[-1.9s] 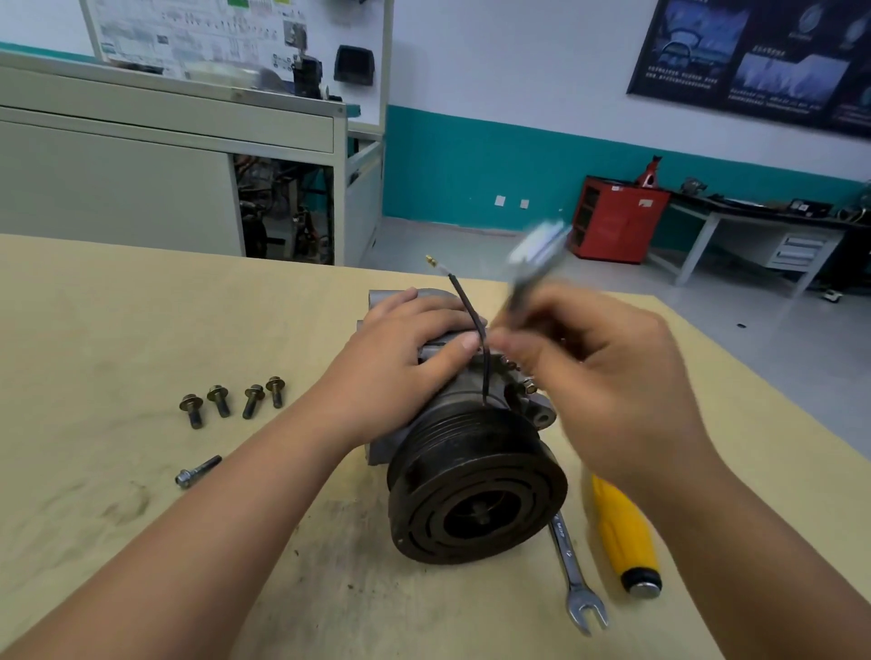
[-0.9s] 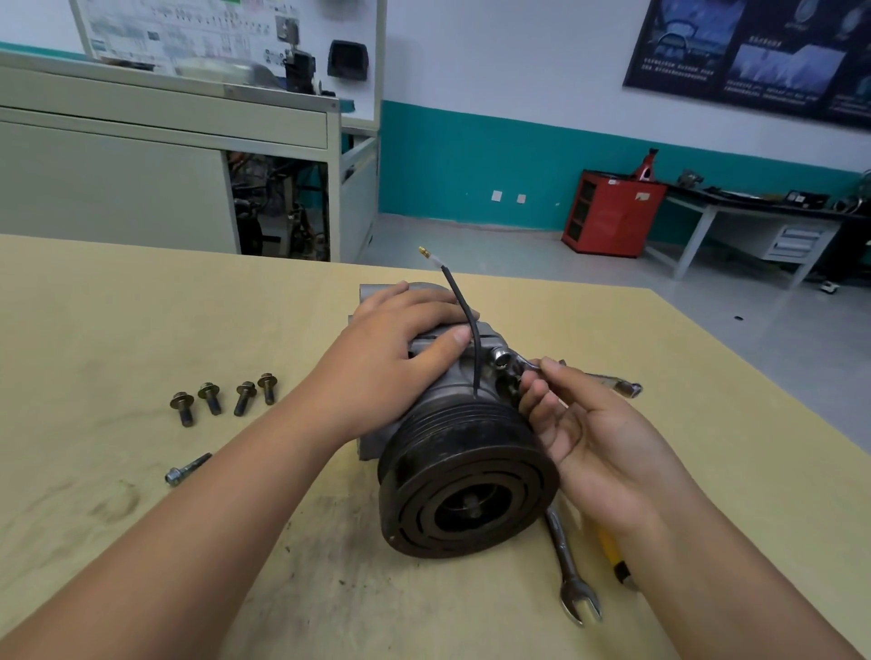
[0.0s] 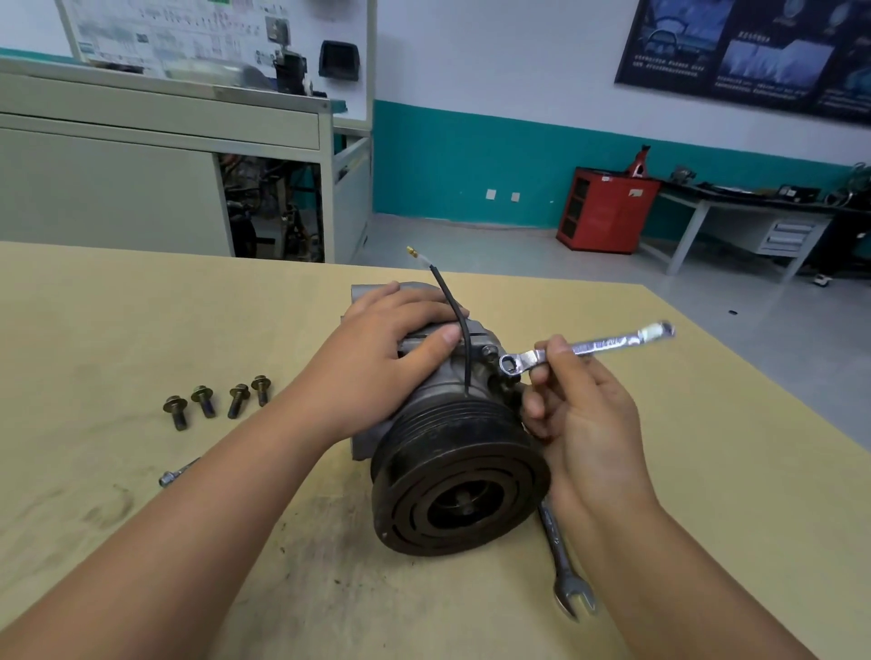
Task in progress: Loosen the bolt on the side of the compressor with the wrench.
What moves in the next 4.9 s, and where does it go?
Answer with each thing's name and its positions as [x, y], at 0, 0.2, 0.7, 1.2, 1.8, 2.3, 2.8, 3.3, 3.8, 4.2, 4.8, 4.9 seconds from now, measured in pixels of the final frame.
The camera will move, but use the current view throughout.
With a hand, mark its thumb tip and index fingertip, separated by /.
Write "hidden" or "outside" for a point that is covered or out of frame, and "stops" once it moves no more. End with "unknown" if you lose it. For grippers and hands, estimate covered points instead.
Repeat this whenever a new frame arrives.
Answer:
chrome offset ring wrench: [582, 348] [571, 366] [564, 372] [404, 361] [570, 342] [570, 368] [569, 374] [545, 269] [629, 274] [592, 339] [576, 353] [572, 349]
right hand: [543, 337]/[538, 353] [549, 351]/[537, 356] [526, 356]/[524, 362] [444, 365]/[434, 375] [539, 335]/[538, 357] [527, 350]/[539, 365] [522, 353]/[527, 368] [485, 319]/[489, 333] [554, 298]/[544, 306] [550, 340]/[535, 342] [540, 353]/[527, 354] [543, 348]/[525, 352]

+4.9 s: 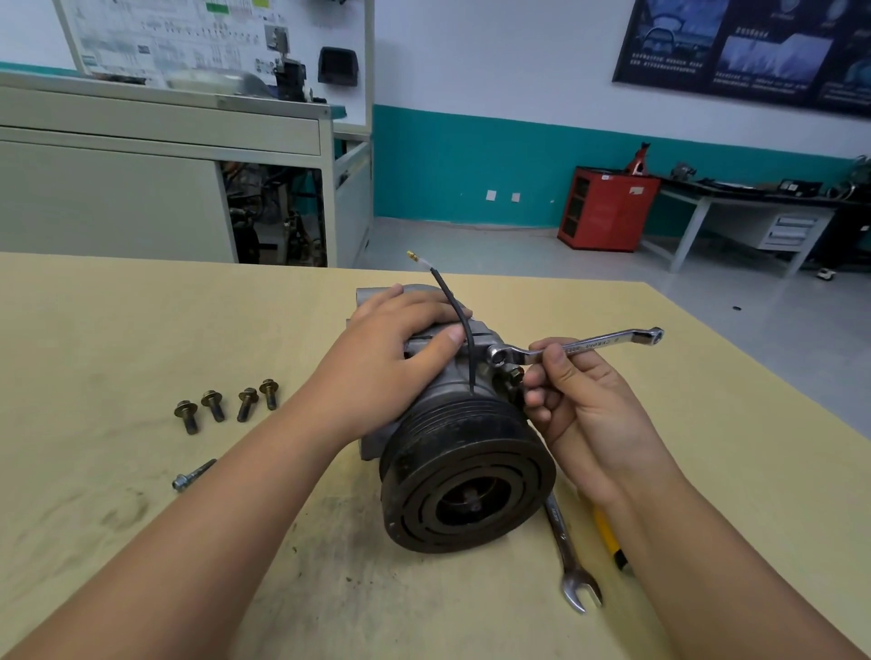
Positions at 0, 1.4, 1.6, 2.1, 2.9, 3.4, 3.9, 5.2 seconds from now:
chrome offset ring wrench: [574, 347] [589, 336] [582, 306] [424, 348] [639, 305] [557, 381] [556, 361] [352, 312]
left hand: [456, 321]/[474, 310] [455, 322]/[472, 312] [453, 322]/[471, 311] [462, 332]/[472, 324] [456, 324]/[471, 313] [455, 324]/[470, 313] [456, 323]/[472, 312] [419, 331]/[442, 311]
right hand: [546, 347]/[528, 352] [547, 344]/[533, 347] [525, 332]/[529, 336] [447, 350]/[450, 356] [692, 255]/[663, 269] [608, 350]/[619, 387] [589, 330]/[605, 352] [289, 290]/[323, 352]

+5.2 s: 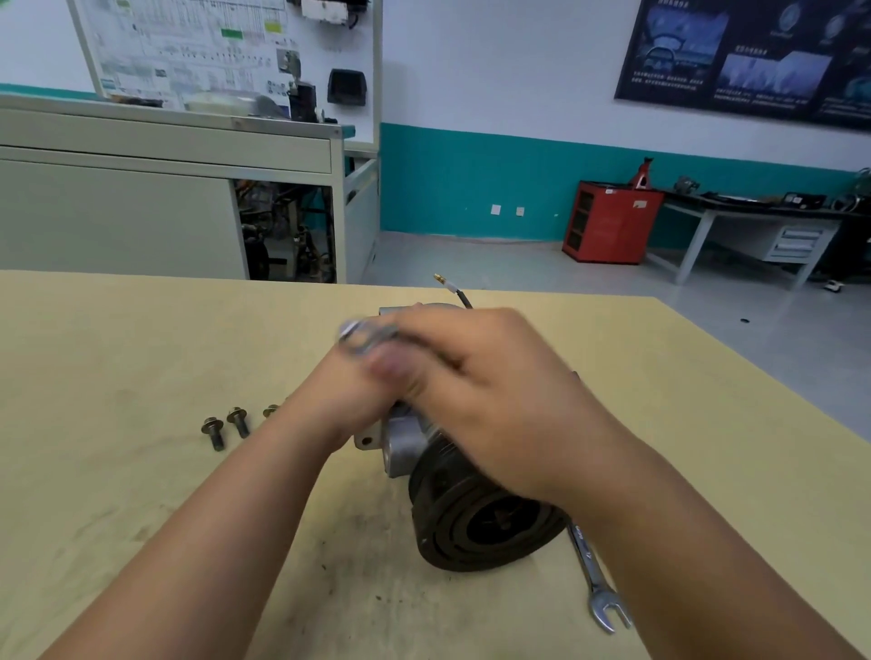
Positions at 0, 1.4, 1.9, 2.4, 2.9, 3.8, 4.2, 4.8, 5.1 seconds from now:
chrome offset ring wrench: [395, 337] [562, 286] [426, 382] [507, 297] [635, 349] [592, 410] [595, 369] [550, 323] [589, 280]
left hand: [443, 350]/[464, 330] [457, 327]/[480, 337] unknown
right hand: [344, 320]/[361, 374] [606, 162]/[588, 277] [327, 392]/[390, 450] [421, 302]/[450, 352] [688, 312]/[648, 330] [605, 424]/[603, 452] [601, 367]/[617, 374] [545, 292]/[564, 289] [571, 284]/[583, 260]

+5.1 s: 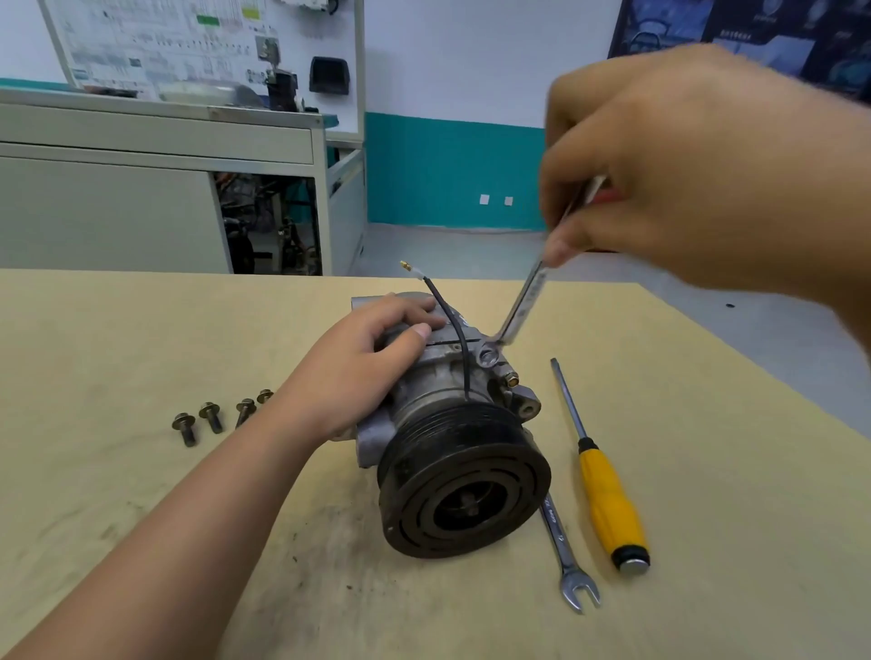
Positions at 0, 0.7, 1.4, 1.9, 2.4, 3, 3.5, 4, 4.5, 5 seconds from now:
chrome offset ring wrench: [547, 261] [544, 430] [545, 430] [547, 430] hidden hidden hidden hidden hidden hidden
chrome open-end wrench: [555, 527] [555, 527] [555, 527] [567, 557] [571, 499] [582, 428] [601, 490] [603, 508] [599, 491] [602, 487]
left hand: [428, 326]/[453, 331] [425, 327]/[450, 336] [424, 324]/[452, 333] [406, 298]/[451, 311] [386, 295]/[421, 313] [603, 499]/[636, 563] [648, 544]/[678, 600] [667, 560]/[702, 609] [645, 509]/[718, 558] [649, 506]/[718, 565]
right hand: [527, 265]/[543, 242] [558, 425]/[577, 441] [508, 475]/[551, 491] [519, 466]/[546, 488] [528, 445]/[556, 466] [538, 412]/[541, 436] [541, 424]/[544, 466] [535, 431]/[552, 503] [547, 457]/[603, 498] [551, 451]/[603, 495]

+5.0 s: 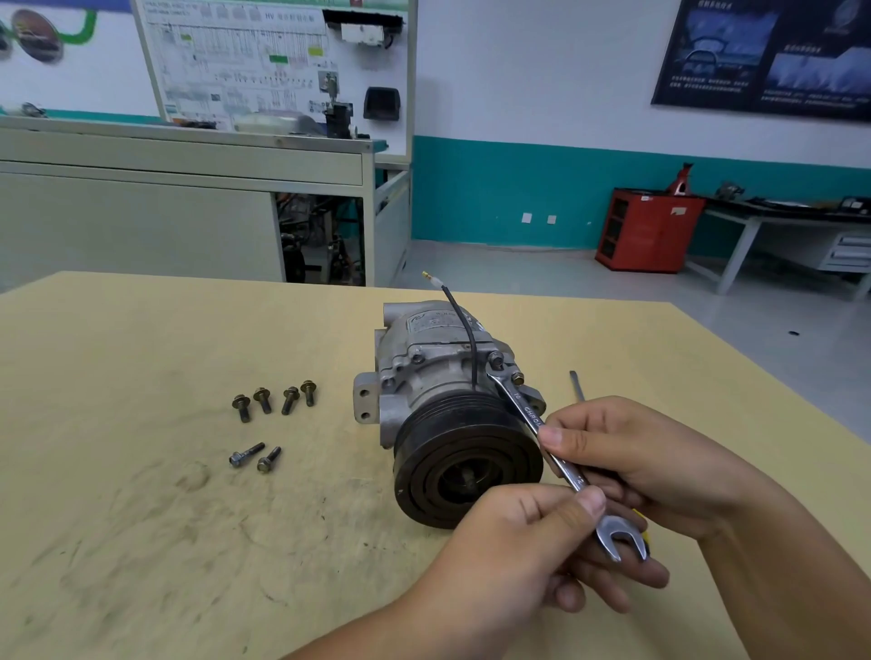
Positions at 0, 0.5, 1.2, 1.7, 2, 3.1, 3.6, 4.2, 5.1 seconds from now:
chrome open-end wrench: [555, 449] [556, 449] [560, 442] [564, 444] [560, 440] [529, 444] [521, 443] [543, 450] [549, 431]
left hand: [611, 482]/[665, 533] [615, 480]/[672, 532] [600, 474]/[625, 506] [597, 473]/[612, 498] [615, 466]/[606, 497] [560, 463]/[587, 524] [554, 474]/[575, 511] [577, 480]/[607, 506] [584, 447]/[599, 474]
right hand: [535, 434]/[578, 475] [536, 435]/[583, 475] [524, 426]/[580, 463] [525, 426]/[548, 458] [524, 425]/[556, 455] [496, 405]/[556, 440] [511, 426]/[500, 479] [537, 439]/[541, 483] [505, 405]/[512, 458]

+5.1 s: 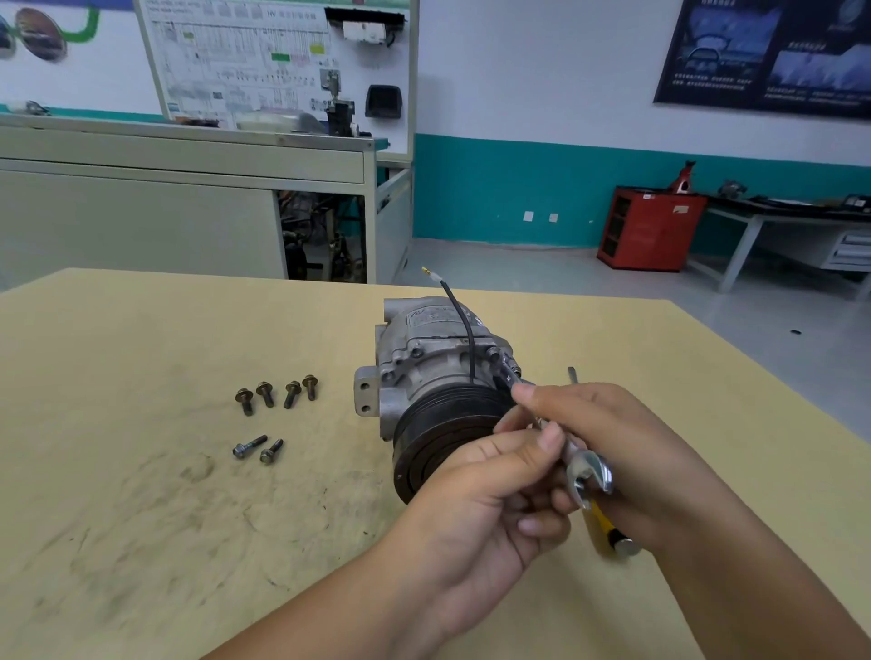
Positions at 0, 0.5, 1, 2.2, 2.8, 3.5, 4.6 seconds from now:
chrome open-end wrench: [543, 419] [536, 423] [519, 438] [549, 428] [543, 426] [534, 443] [544, 425]
left hand: [576, 434]/[589, 460] [559, 436]/[598, 486] [556, 451]/[572, 507] [567, 445]/[607, 475] [554, 438]/[594, 479] [535, 438]/[578, 501] [549, 423]/[600, 470]
right hand: [502, 395]/[508, 446] [520, 393]/[555, 438] [488, 415]/[539, 458] [519, 395]/[570, 458] [521, 388]/[583, 448] [515, 421]/[524, 469] [530, 397]/[580, 448]

